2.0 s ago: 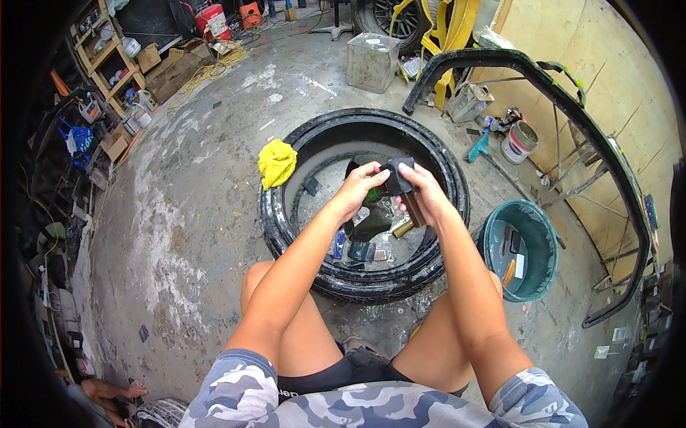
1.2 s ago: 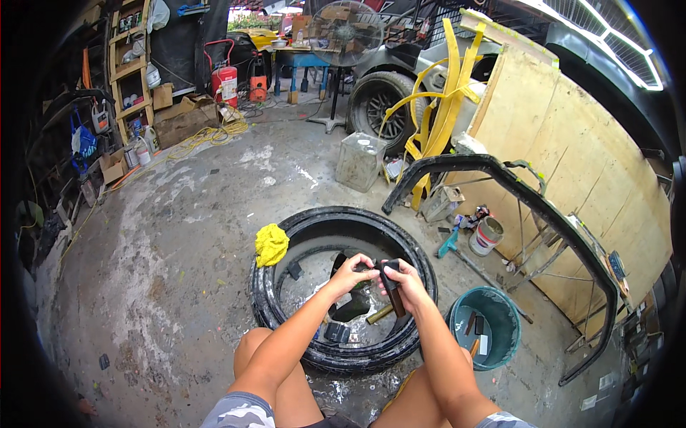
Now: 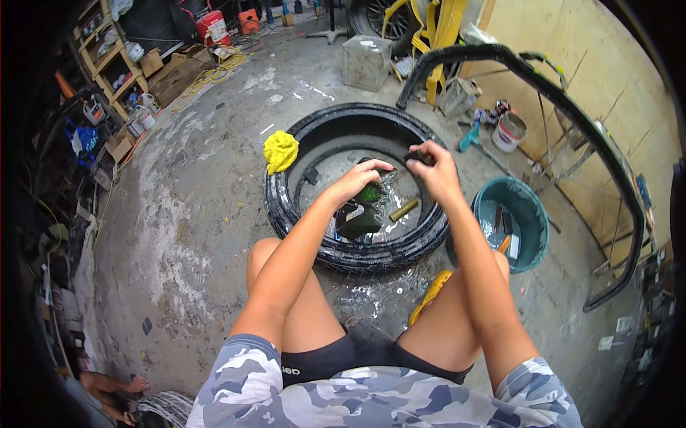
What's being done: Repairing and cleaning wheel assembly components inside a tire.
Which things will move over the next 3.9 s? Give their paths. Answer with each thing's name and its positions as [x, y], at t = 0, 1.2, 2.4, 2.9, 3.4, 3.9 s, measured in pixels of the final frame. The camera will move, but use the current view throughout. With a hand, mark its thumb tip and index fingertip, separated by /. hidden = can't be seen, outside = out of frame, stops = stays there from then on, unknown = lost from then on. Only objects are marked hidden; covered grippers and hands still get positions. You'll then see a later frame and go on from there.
dark curved housing with green patch: [361, 209] [383, 235] stops
black sandpaper sheet: [419, 159] [441, 181] [415, 243] [414, 228] [430, 244] [417, 230]
brown sanding stick: [422, 164] [444, 184] hidden hidden [433, 271] hidden
left hand: [381, 182]/[394, 171] [394, 223]/[381, 228] [401, 222]/[393, 230] stops
right hand: [412, 165]/[417, 156] [431, 189]/[436, 178] [412, 241]/[417, 236] [412, 230]/[416, 224] [426, 237]/[434, 235] [415, 233]/[418, 225]

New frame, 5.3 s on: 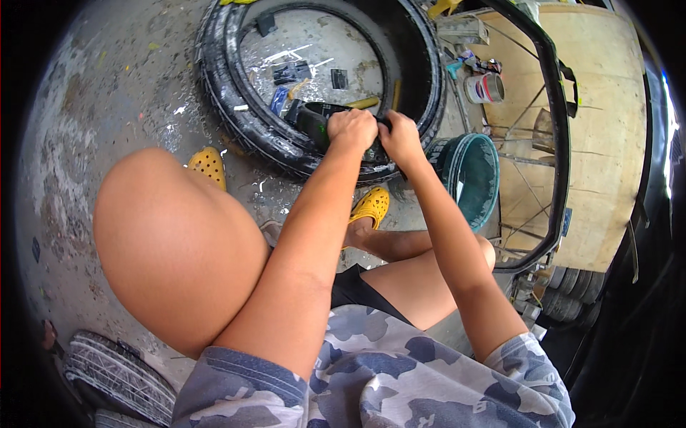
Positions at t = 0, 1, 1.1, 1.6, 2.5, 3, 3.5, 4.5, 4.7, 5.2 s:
dark curved housing with green patch: [334, 126] [333, 123] [324, 124] [330, 125] [331, 126] [332, 127] [334, 129] [334, 125] [332, 121] [335, 109]
black sandpaper sheet: [385, 124] [387, 116] [379, 125] [385, 131] [390, 151] [400, 121] [410, 115] [429, 105] [484, 144] hidden
brown sanding stick: hidden hidden hidden hidden [393, 188] hidden hidden hidden [483, 160] hidden
left hand: [363, 124]/[358, 126] [363, 126]/[361, 131] [357, 127]/[355, 131] [360, 127]/[357, 131] [359, 128]/[356, 132] [359, 123]/[350, 129] [368, 144]/[350, 136] [366, 142]/[356, 125] [366, 156]/[357, 126] [375, 159]/[379, 129]
right hand: [378, 124]/[385, 120] [379, 119]/[386, 116] [377, 128]/[383, 124] [380, 128]/[387, 126] [386, 139]/[394, 139] [401, 117]/[408, 116] [434, 171]/[431, 166] [432, 114]/[430, 103] [478, 137]/[478, 137] [382, 113]/[379, 111]

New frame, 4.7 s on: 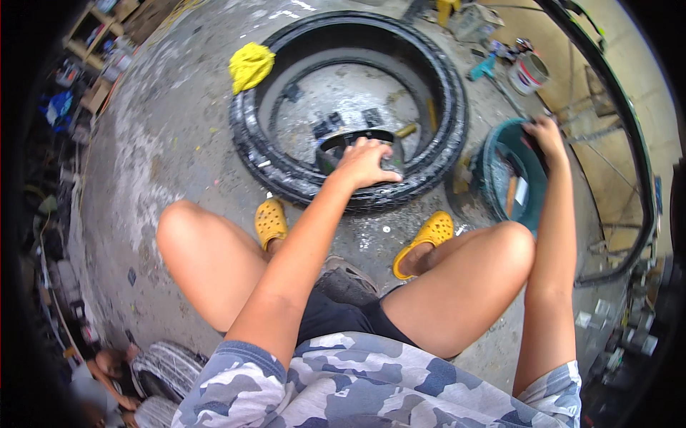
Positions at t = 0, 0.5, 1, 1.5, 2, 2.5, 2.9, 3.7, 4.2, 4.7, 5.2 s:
dark curved housing with green patch: [358, 156] [361, 145] [373, 142] [369, 143] [361, 153] [357, 151] stops
black sandpaper sheet: [531, 131] hidden hidden hidden [409, 146] [415, 174] [431, 177] [420, 196] [421, 176] [400, 159] [404, 155]
brown sanding stick: [537, 150] hidden hidden hidden hidden [432, 175] [442, 177] [432, 200] [447, 183] [428, 170] [432, 173]
left hand: [398, 180]/[387, 154] [414, 182]/[408, 151] [421, 171]/[412, 147] [414, 169]/[404, 146] [383, 152]/[386, 146] [392, 166]/[379, 152] [376, 147]/[376, 147] [376, 148]/[375, 151] [386, 157]/[383, 151] [386, 153]/[379, 151] [392, 152]/[386, 152]
right hand: [521, 126]/[523, 125] [410, 135]/[409, 135] [455, 133]/[446, 119] [437, 127]/[425, 110] [415, 157]/[408, 150] [425, 179]/[391, 156] [433, 180]/[398, 148] [424, 201]/[400, 156] [416, 180]/[412, 172] [386, 124]/[391, 157] [396, 117]/[395, 155]

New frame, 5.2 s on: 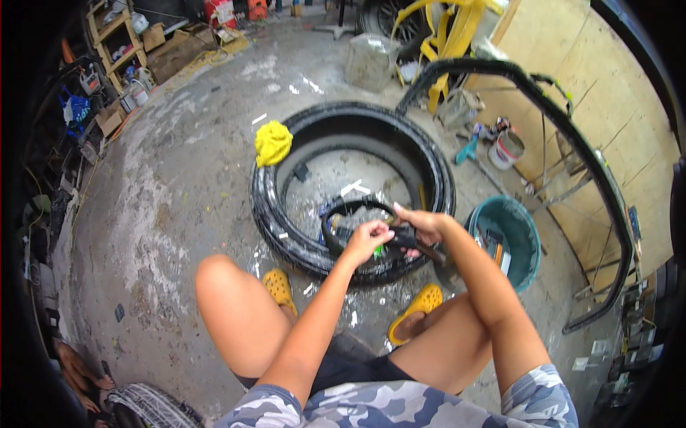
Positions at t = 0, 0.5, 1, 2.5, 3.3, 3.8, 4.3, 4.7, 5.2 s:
black sandpaper sheet: [401, 235] [384, 217] [378, 219] [383, 221] [389, 204] [397, 208] [406, 213] [375, 223] [379, 220]
brown sanding stick: [424, 249] [417, 206] [390, 213] [390, 239] [408, 219] [413, 210] [418, 215] [394, 228] [394, 232]
left hand: [392, 233]/[386, 233] [376, 217]/[371, 215] [373, 216]/[371, 212] [382, 220]/[376, 217] [384, 215]/[376, 214] [399, 213]/[392, 211] [401, 217]/[393, 217] [360, 214]/[367, 208] [387, 225]/[376, 214]
right hand: [396, 203]/[394, 235] [409, 205]/[402, 176] [386, 219]/[388, 205] [389, 209]/[385, 208] [393, 203]/[400, 183] [398, 208]/[400, 184] [405, 219]/[406, 185] [380, 221]/[389, 191] [401, 199]/[390, 196]

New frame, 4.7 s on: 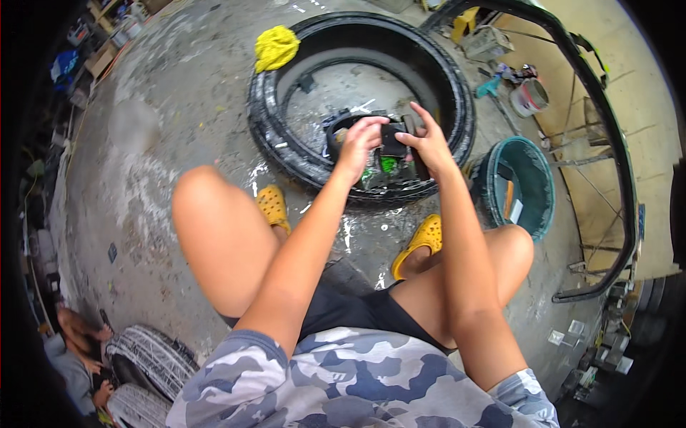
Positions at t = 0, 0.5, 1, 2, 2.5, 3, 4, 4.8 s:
black sandpaper sheet: [393, 139] [399, 136] [405, 140] [400, 134] [397, 142] [400, 146] [400, 148] [407, 133]
brown sanding stick: [415, 148] [414, 152] [421, 164] [428, 143] [424, 149] [428, 155] [419, 169] [431, 150]
left hand: [379, 126]/[387, 121] [407, 143]/[395, 129] [411, 142]/[395, 129] [391, 126]/[389, 125] [396, 132]/[392, 129] [401, 138]/[398, 129] stops
right hand: [399, 138]/[413, 107] [427, 115]/[413, 113] [414, 128]/[405, 127] [413, 137]/[426, 124] [404, 140]/[410, 133] [411, 140]/[414, 136] [412, 137]/[406, 135] [410, 136]/[421, 133]

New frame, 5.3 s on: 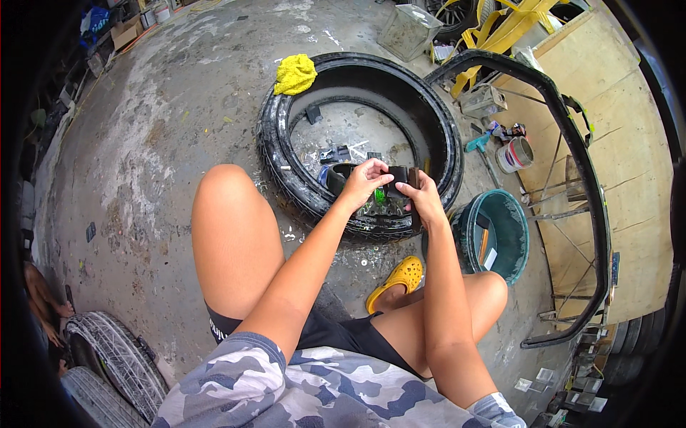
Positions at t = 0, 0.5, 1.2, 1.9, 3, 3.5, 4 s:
black sandpaper sheet: [398, 179] [397, 182] [397, 186] [392, 179] [382, 176] [390, 172] [393, 178]
brown sanding stick: [415, 197] [415, 198] [418, 201] [400, 180] [390, 184] [401, 186] [400, 200]
left hand: [392, 179]/[387, 170] [393, 176]/[389, 167] [391, 179]/[382, 178] [387, 174]/[384, 165] [370, 171]/[380, 163] [390, 168]/[392, 158] [388, 171]/[389, 163]
right hand: [398, 183]/[400, 176] [401, 182]/[402, 178] [400, 186]/[404, 182] [401, 182]/[401, 162] [392, 182]/[394, 169] [400, 173]/[402, 165] [397, 173]/[398, 173]

